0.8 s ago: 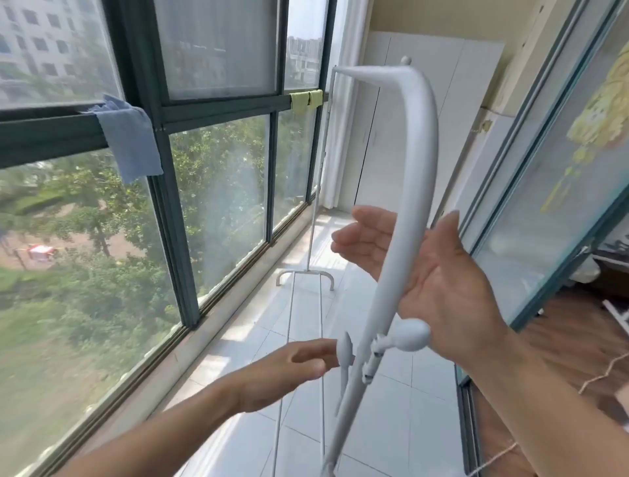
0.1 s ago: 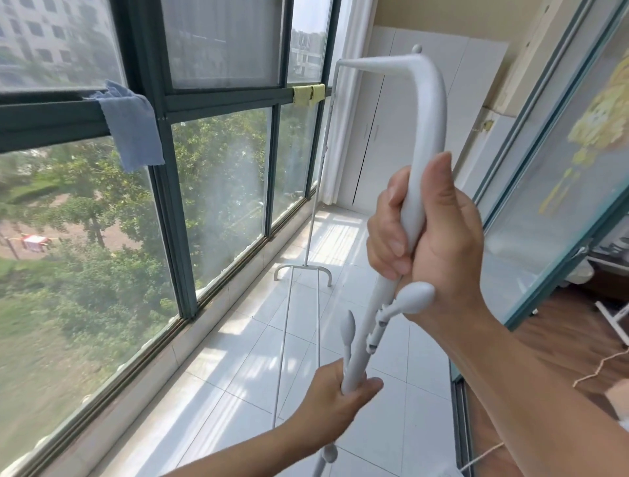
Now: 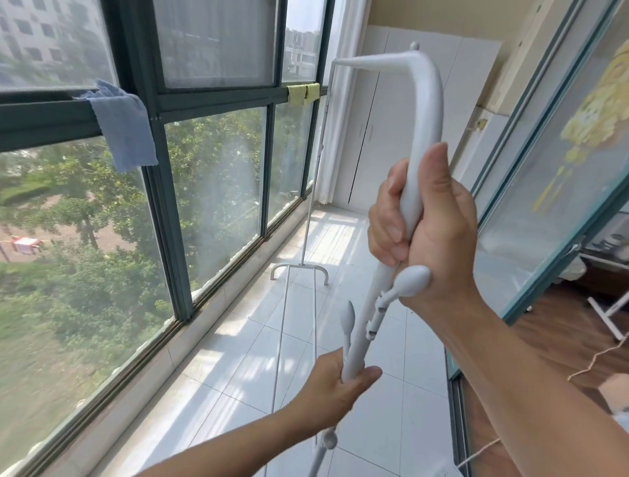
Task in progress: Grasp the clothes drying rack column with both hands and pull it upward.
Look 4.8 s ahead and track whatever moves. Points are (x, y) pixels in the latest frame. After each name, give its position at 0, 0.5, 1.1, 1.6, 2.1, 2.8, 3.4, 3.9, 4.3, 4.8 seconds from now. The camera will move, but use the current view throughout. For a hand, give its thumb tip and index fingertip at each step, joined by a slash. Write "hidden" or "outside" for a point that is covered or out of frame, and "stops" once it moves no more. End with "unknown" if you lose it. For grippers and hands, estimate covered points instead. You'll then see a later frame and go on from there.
white clothes drying rack: (370, 310) (359, 264) (399, 216) (398, 182) (393, 156) (397, 139) (389, 130) (395, 125) (394, 127) (390, 128)
left hand: (375, 371)/(349, 380) (366, 311)/(347, 317) (402, 253)/(388, 258) (403, 211)/(392, 216) (397, 178)/(387, 185) (400, 156)/(392, 162) (392, 147)/(385, 149) (399, 140)/(393, 143) (399, 142)/(392, 146) (394, 144)/(390, 149)
right hand: (430, 149)/(391, 193) (396, 120)/(369, 153) (436, 112)/(418, 133) (425, 100)/(412, 115) (413, 88)/(404, 101) (411, 90)/(405, 100) (401, 88)/(396, 95) (408, 86)/(404, 94) (407, 88)/(402, 96) (402, 93)/(397, 97)

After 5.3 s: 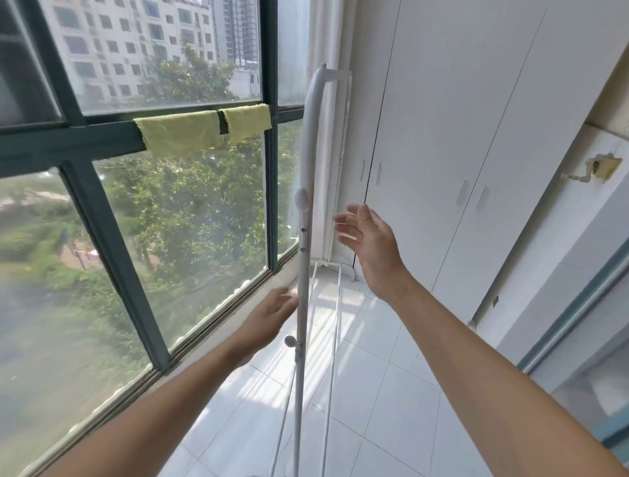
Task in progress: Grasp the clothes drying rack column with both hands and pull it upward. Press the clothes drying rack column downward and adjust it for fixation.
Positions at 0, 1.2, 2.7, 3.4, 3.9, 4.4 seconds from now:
white clothes drying rack: (304, 251) (292, 279) (128, 259) (73, 240) (70, 231) (61, 227)
left hand: (295, 297)/(293, 289) (317, 342)/(297, 334) (161, 315)/(155, 315) (111, 295)/(103, 293) (105, 284)/(96, 283) (99, 281)/(90, 281)
right hand: (360, 206)/(345, 208) (314, 226)/(292, 213) (107, 198)/(101, 194) (45, 177)/(39, 174) (41, 171)/(37, 168) (31, 169)/(28, 168)

